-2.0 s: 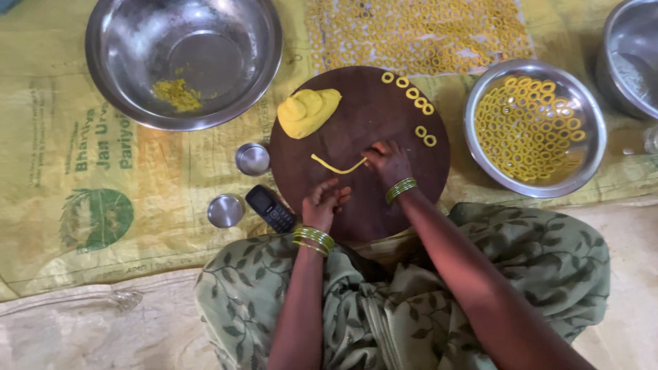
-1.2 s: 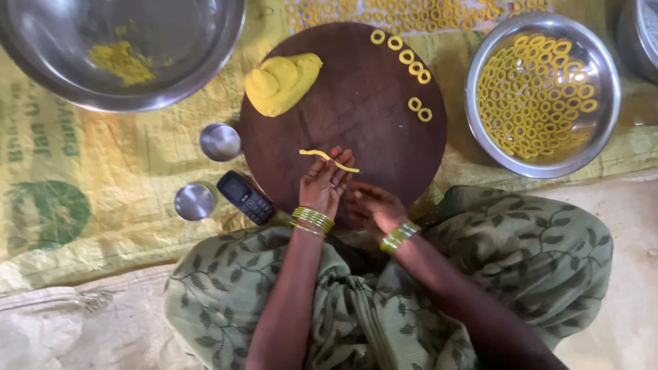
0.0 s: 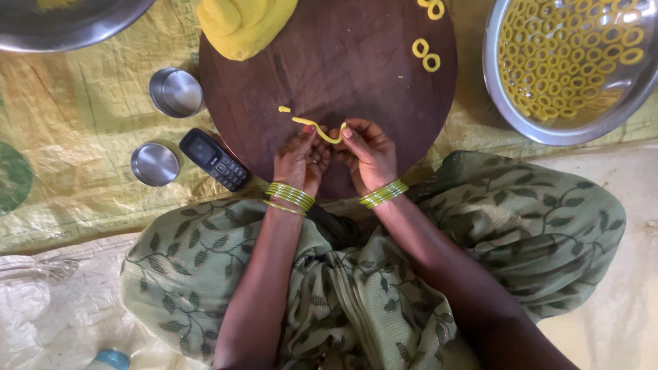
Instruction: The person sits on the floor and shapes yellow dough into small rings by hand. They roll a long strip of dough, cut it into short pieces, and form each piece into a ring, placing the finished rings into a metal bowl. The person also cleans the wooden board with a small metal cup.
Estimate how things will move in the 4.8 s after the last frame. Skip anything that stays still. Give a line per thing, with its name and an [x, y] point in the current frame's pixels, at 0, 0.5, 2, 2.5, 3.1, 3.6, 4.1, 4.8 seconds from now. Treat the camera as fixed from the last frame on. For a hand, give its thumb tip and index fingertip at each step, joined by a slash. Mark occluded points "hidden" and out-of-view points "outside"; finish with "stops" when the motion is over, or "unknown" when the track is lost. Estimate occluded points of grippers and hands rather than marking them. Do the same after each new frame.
yellow dough strip: [320, 131] [315, 120] [313, 90] stops
left hand: [310, 128]/[317, 127] [314, 129]/[314, 121] [315, 139]/[299, 111] [318, 140]/[295, 108] [319, 140]/[297, 109] [319, 141]/[299, 111] [308, 128]/[311, 127] [302, 125]/[308, 120]
right hand: [348, 131]/[346, 124] [338, 139]/[336, 129] [330, 143]/[328, 134] [342, 132]/[337, 120] [329, 144]/[328, 133] [340, 133]/[333, 125] [332, 136]/[327, 125] [334, 136]/[331, 125]

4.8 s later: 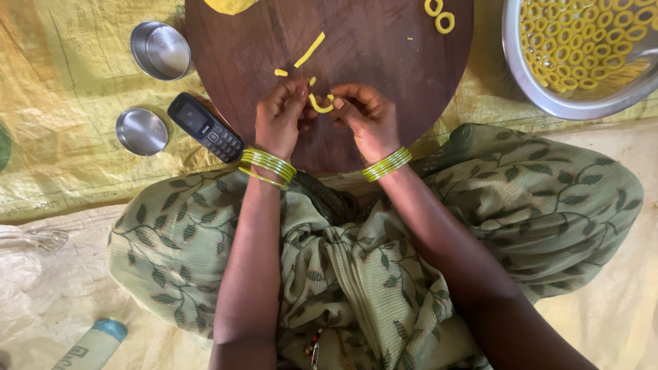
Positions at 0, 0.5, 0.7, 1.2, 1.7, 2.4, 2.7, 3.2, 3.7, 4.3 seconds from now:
left hand: [302, 88]/[309, 84] [315, 102]/[317, 93] [317, 102]/[319, 92] [323, 108]/[318, 99] [320, 102]/[321, 96] [319, 107]/[311, 85] [321, 111]/[312, 88] [318, 110]/[314, 90] [317, 112]/[317, 89] [322, 94]/[312, 64]

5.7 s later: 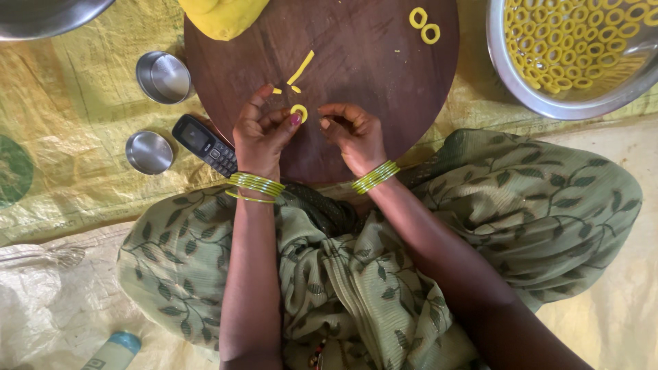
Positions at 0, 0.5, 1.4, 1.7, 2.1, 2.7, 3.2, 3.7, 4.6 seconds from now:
small yellow dough ring: [298, 113] [301, 113] [308, 116] [309, 119] [312, 119] [311, 121] [312, 123] [312, 125] [315, 119]
left hand: [296, 116]/[273, 89] [290, 113]/[278, 92] [298, 118]/[278, 84] [306, 122]/[274, 84] [299, 120]/[284, 90] stops
right hand: [322, 124]/[321, 112] [323, 123]/[321, 112] [322, 122]/[317, 108] [321, 125]/[319, 111] [322, 124]/[317, 113] [318, 124]/[314, 111] [319, 126]/[311, 113] [315, 127]/[307, 113] [320, 119]/[314, 107]

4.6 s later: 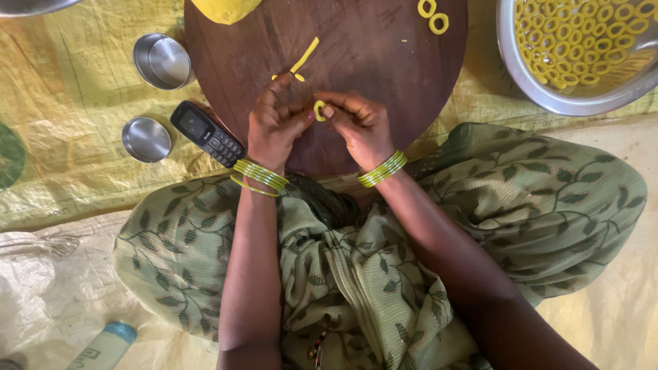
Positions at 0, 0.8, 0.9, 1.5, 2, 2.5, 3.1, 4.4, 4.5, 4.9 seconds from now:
small yellow dough ring: [320, 110] [305, 112] [306, 107] [325, 109] [327, 114] [325, 120] [325, 121] [321, 108] stops
left hand: [310, 113]/[289, 78] [289, 102]/[282, 80] [288, 102]/[278, 75] [299, 115]/[279, 64] [304, 109]/[302, 85] [321, 118]/[326, 106] [323, 121]/[324, 107] [311, 106]/[317, 108] [310, 104]/[317, 111] [308, 107]/[312, 102]
right hand: [326, 110]/[320, 97] [333, 124]/[315, 103] [335, 122]/[319, 97] [329, 115]/[320, 90] [339, 118]/[329, 78] [362, 85]/[335, 76] [354, 91]/[355, 65] [334, 106]/[326, 96] [334, 107]/[326, 97] [331, 108]/[329, 88]

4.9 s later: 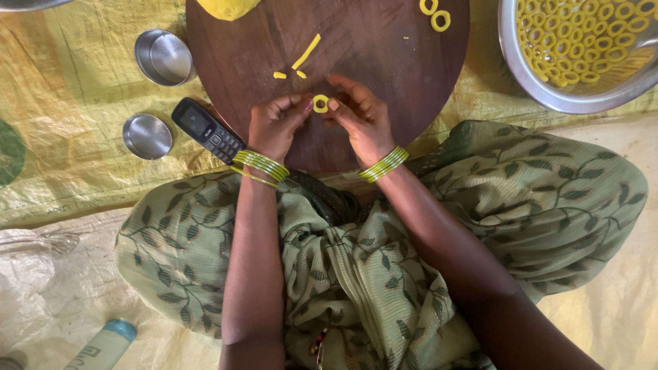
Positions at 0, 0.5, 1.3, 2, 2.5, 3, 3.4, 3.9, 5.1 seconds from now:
yellow dough strip: [306, 52] [306, 52] [306, 52] [306, 52] [306, 52] [306, 52] [291, 60] [346, 96] [335, 99]
small yellow dough ring: [321, 104] [319, 108] [308, 112] [350, 114] outside stops
left hand: [310, 103]/[313, 98] [315, 109]/[313, 104] [288, 93]/[301, 84] [302, 84]/[307, 59] [280, 65]/[294, 48] [205, 72]/[222, 56] [241, 92]/[254, 87] [330, 108]/[335, 104] [273, 84]/[265, 69]
right hand: [333, 104]/[331, 84] [331, 108]/[325, 94] [346, 110]/[336, 93] [386, 72]/[337, 79] outside [334, 65]/[328, 41] [302, 60]/[302, 47] [363, 98]/[363, 86] [309, 153]/[327, 99]

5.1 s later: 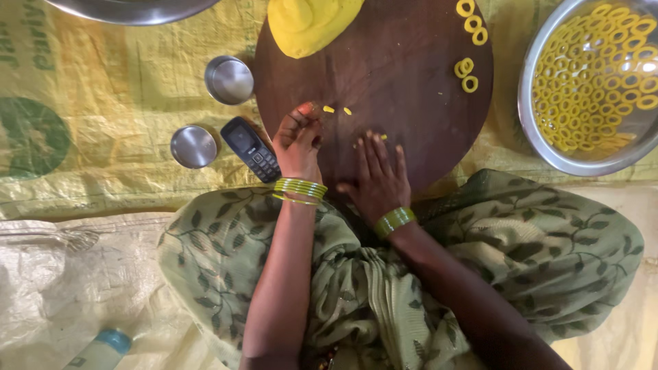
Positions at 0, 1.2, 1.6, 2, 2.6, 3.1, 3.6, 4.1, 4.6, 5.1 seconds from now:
yellow dough strip: [370, 141] [360, 137] [357, 141] [351, 129] [358, 125] [362, 137] [365, 144] [362, 136] [364, 151] [373, 139]
left hand: [317, 121]/[312, 108] [297, 128]/[295, 119] [299, 127]/[296, 115] [300, 128]/[295, 115] [300, 128]/[295, 116] [300, 129]/[294, 114] [299, 130]/[294, 117] [301, 130]/[294, 117] [319, 135]/[317, 128] [361, 160]/[366, 154]
right hand: [338, 186]/[361, 139] [335, 171]/[349, 125] [389, 175]/[390, 126] [359, 170]/[363, 120] [363, 161]/[372, 114] [365, 180]/[370, 134] [373, 196]/[381, 147] [370, 181]/[378, 131] [359, 160]/[351, 147] [390, 139]/[387, 132]

